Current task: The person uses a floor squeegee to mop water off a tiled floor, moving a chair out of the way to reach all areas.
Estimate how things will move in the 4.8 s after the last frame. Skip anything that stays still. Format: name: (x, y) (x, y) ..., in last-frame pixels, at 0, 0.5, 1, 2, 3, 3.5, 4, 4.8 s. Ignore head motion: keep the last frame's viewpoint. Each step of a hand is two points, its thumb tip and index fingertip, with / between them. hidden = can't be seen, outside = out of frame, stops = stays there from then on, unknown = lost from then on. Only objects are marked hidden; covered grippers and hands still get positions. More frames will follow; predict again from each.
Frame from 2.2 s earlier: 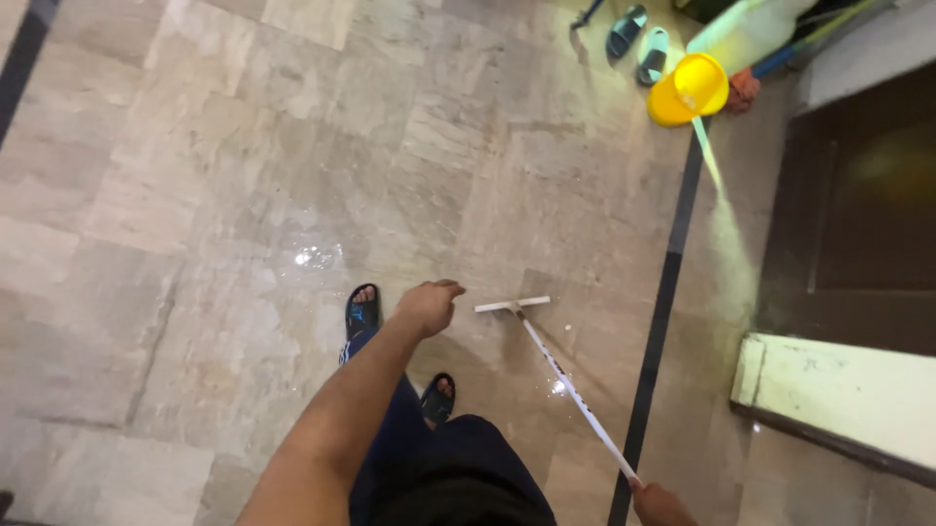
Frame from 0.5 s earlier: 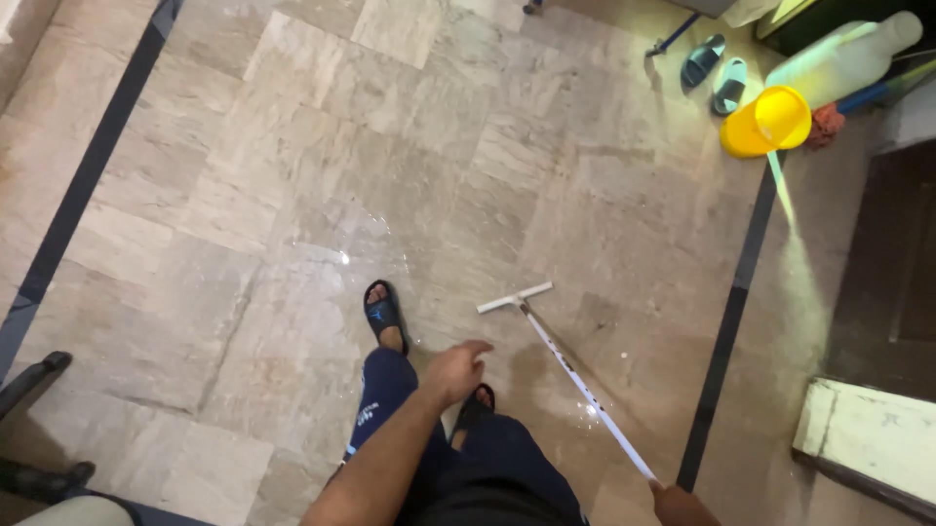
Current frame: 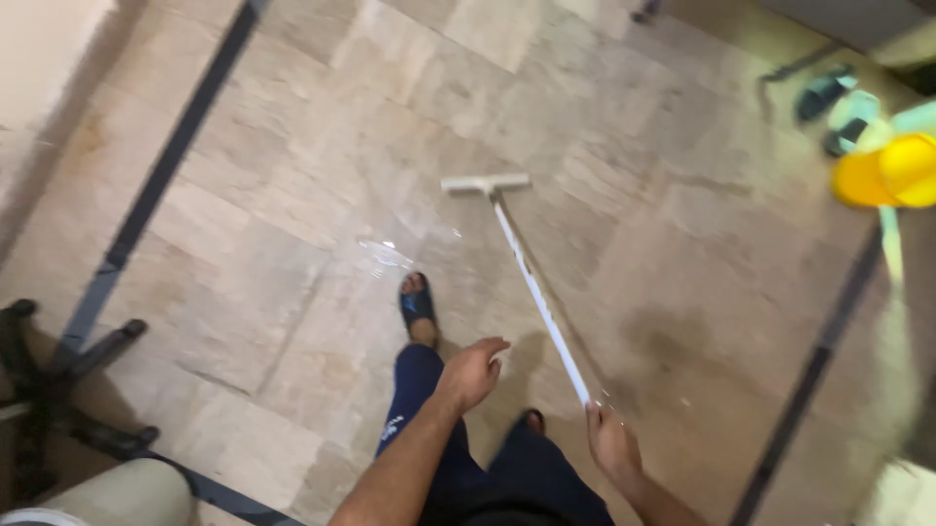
white long-handled floor squeegee: (535, 289) (424, 76) (509, 266) (425, 239) (619, 462) (413, 325) (473, 366) (636, 455)
left hand: (494, 362)/(506, 343) (396, 303)/(404, 282) (430, 331)/(441, 314) (441, 405)/(445, 381) (488, 516)/(496, 486) (458, 522)/(460, 493) outside outside
right hand: (590, 401)/(596, 421) (470, 142)/(473, 160) (580, 345)/(591, 365) (501, 308)/(514, 315) outside (521, 366)/(541, 375) (571, 402)/(601, 419) outside

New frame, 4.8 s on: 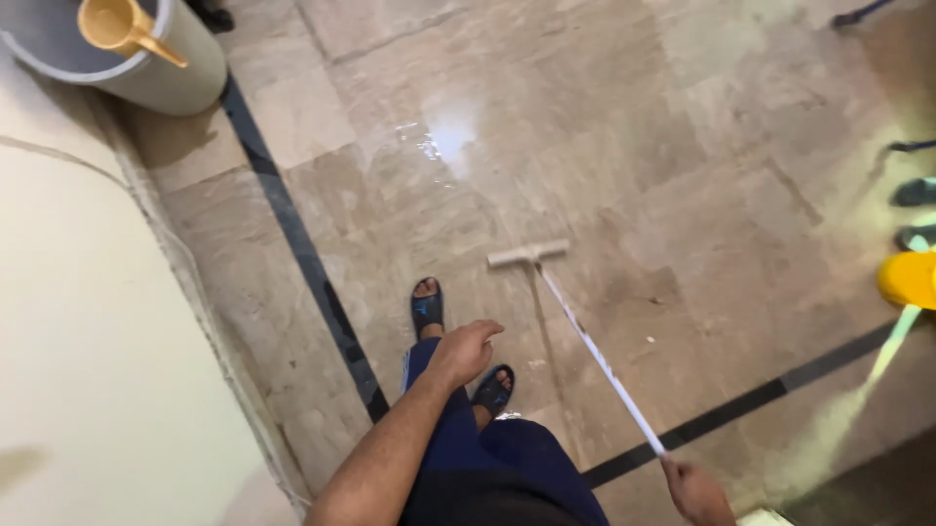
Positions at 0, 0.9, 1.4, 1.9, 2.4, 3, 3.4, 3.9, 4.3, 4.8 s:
white long-handled floor squeegee: (594, 351) (514, 227) (609, 401) (411, 262) (305, 199) (549, 387) (546, 382) (442, 213) (541, 357) (576, 459)
left hand: (486, 345)/(500, 329) (443, 338)/(450, 317) (469, 392)/(474, 369) (414, 411)/(417, 390) (374, 431)/(371, 410) (420, 436)/(423, 414) (441, 465)/(449, 444) (425, 432)/(429, 409) (433, 429)/(442, 410) (477, 433)/(493, 418)
right hand: (665, 453)/(676, 472) (586, 292)/(600, 306) (694, 495)/(709, 510) (502, 329)/(519, 335) (386, 238)/(406, 243) (637, 480)/(652, 493) (633, 500)/(645, 506) (500, 267)/(518, 284) (600, 457)/(609, 481) outside

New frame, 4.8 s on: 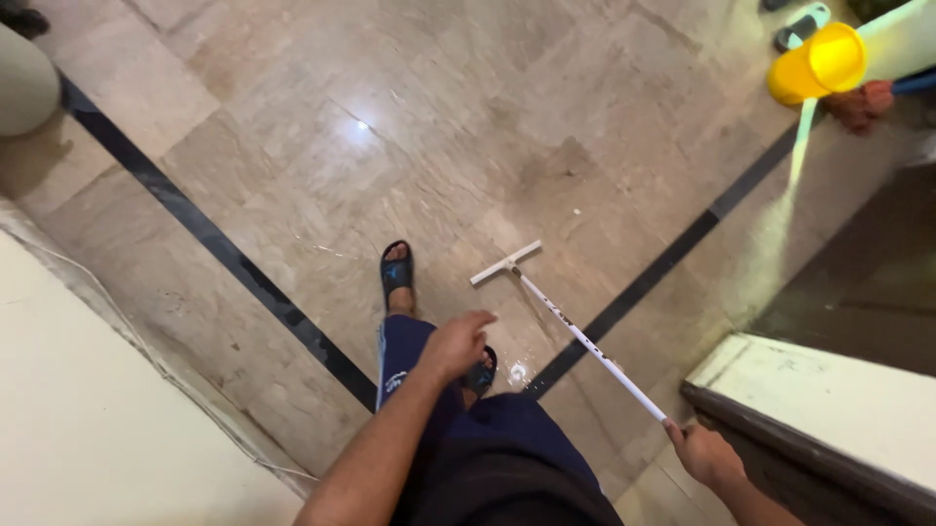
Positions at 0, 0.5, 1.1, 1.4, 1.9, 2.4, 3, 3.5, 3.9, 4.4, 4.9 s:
white long-handled floor squeegee: (584, 339) (441, 186) (481, 202) (576, 331) (583, 346) (548, 105) (613, 262) (624, 375) (684, 204) (742, 122) (636, 302)
left hand: (478, 333)/(490, 315) (446, 319)/(456, 299) (400, 333)/(407, 310) (435, 320)/(444, 302) (481, 295)/(496, 281) (517, 248)/(527, 236) (530, 248)/(539, 237) (577, 256)/(591, 248) (604, 235)/(617, 229) (632, 217)/(641, 209) (621, 241)/(633, 235)
right hand: (667, 421)/(684, 443) (515, 253)/(526, 266) (556, 259)/(567, 275) (649, 403)/(653, 421) (643, 438)/(649, 454) (587, 181)/(593, 202) (673, 338)/(675, 350) (668, 473)/(664, 494) (690, 310)/(681, 330) (743, 188)/(734, 217) (643, 387)/(631, 412)

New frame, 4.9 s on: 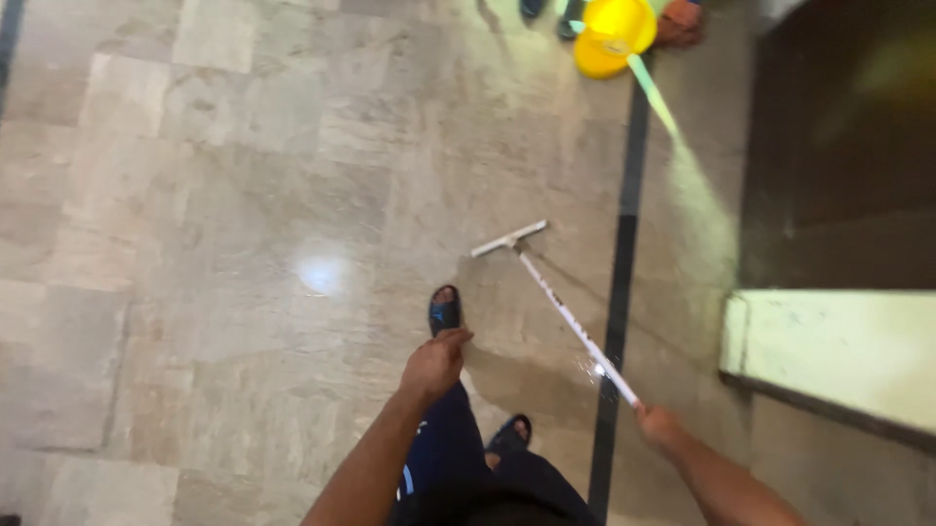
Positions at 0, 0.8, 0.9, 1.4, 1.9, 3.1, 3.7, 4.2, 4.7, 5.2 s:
white long-handled floor squeegee: (572, 321) (542, 187) (539, 159) (579, 248) (582, 413) (631, 392) (667, 276) (688, 320) (635, 476) outside
left hand: (459, 353)/(469, 336) (468, 328)/(478, 316) (465, 319)/(474, 307) (470, 317)/(483, 302) (511, 377)/(527, 367) (520, 346)/(535, 338) (515, 336)/(532, 330) (514, 279)/(530, 273) (560, 375)/(576, 374) (440, 485)/(460, 490)
right hand: (634, 400)/(644, 428) (590, 264)/(602, 283) (583, 227)/(595, 245) (625, 333)/(632, 358) (611, 524)/outside (651, 497)/(644, 525) (667, 367)/(660, 392) (687, 406)/(679, 424) outside outside

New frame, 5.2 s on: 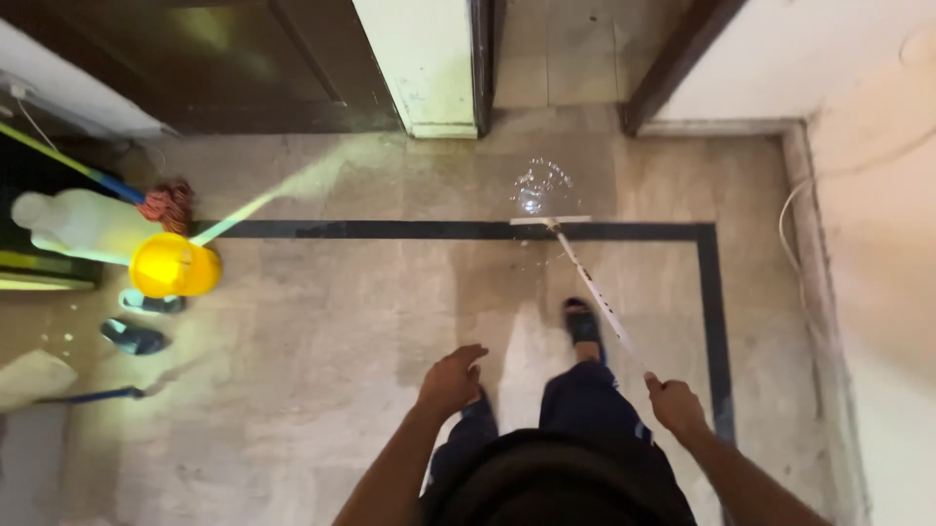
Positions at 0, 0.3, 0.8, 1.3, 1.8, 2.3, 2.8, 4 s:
white long-handled floor squeegee: (595, 292) (582, 407) (523, 519) (512, 413) (542, 242) (551, 229) (563, 409) (655, 257)
left hand: (473, 370)/(480, 350) (445, 497)/(454, 477) outside (412, 487)/(426, 468) (444, 364)/(456, 351) (427, 375)/(439, 363) (509, 353)/(524, 346) (545, 335)/(556, 324)
right hand: (642, 376)/(652, 406) (623, 497)/(632, 520) outside (519, 491)/(520, 478) (549, 310)/(549, 303) (571, 301)/(579, 293) (562, 517)/(572, 508) (674, 341)/(676, 335)

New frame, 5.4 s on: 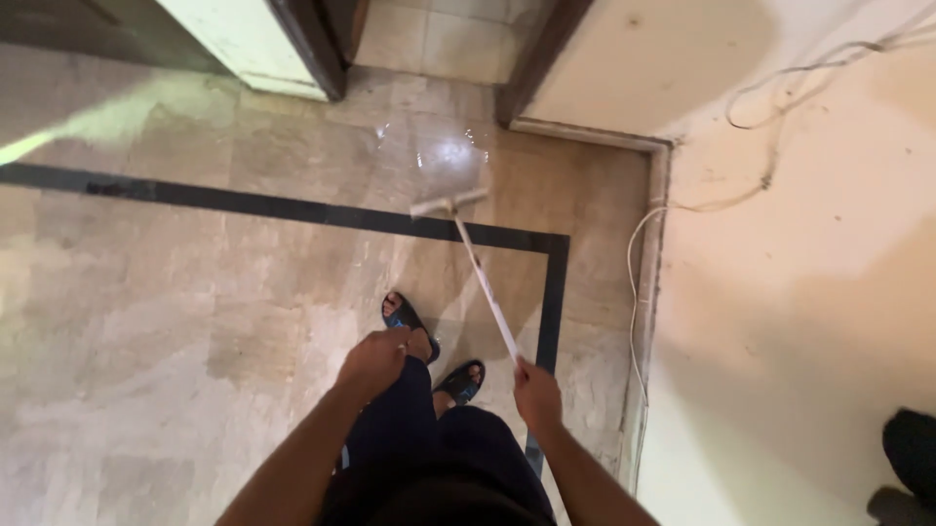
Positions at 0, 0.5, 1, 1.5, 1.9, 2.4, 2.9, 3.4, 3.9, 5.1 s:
white long-handled floor squeegee: (484, 283) (554, 164) (377, 296) (136, 406) (154, 409) (346, 242) (435, 178) (175, 308) outside (420, 197)
left hand: (400, 345)/(408, 336) (381, 333)/(392, 314) (282, 450)/(283, 426) outside/(217, 518) outside (272, 469)/(261, 454) (289, 424)/(279, 406) (238, 433)/(230, 417) (184, 469)/(175, 453) (171, 383)/(166, 361)
right hand: (514, 361)/(515, 353) (567, 212)/(565, 212) (433, 331)/(440, 336) (214, 374)/(236, 365) (206, 369)/(231, 349) (394, 168)/(413, 151) (496, 109)/(526, 95) (259, 265)/(284, 256) (56, 307)/(82, 311) (478, 159)/(505, 148)

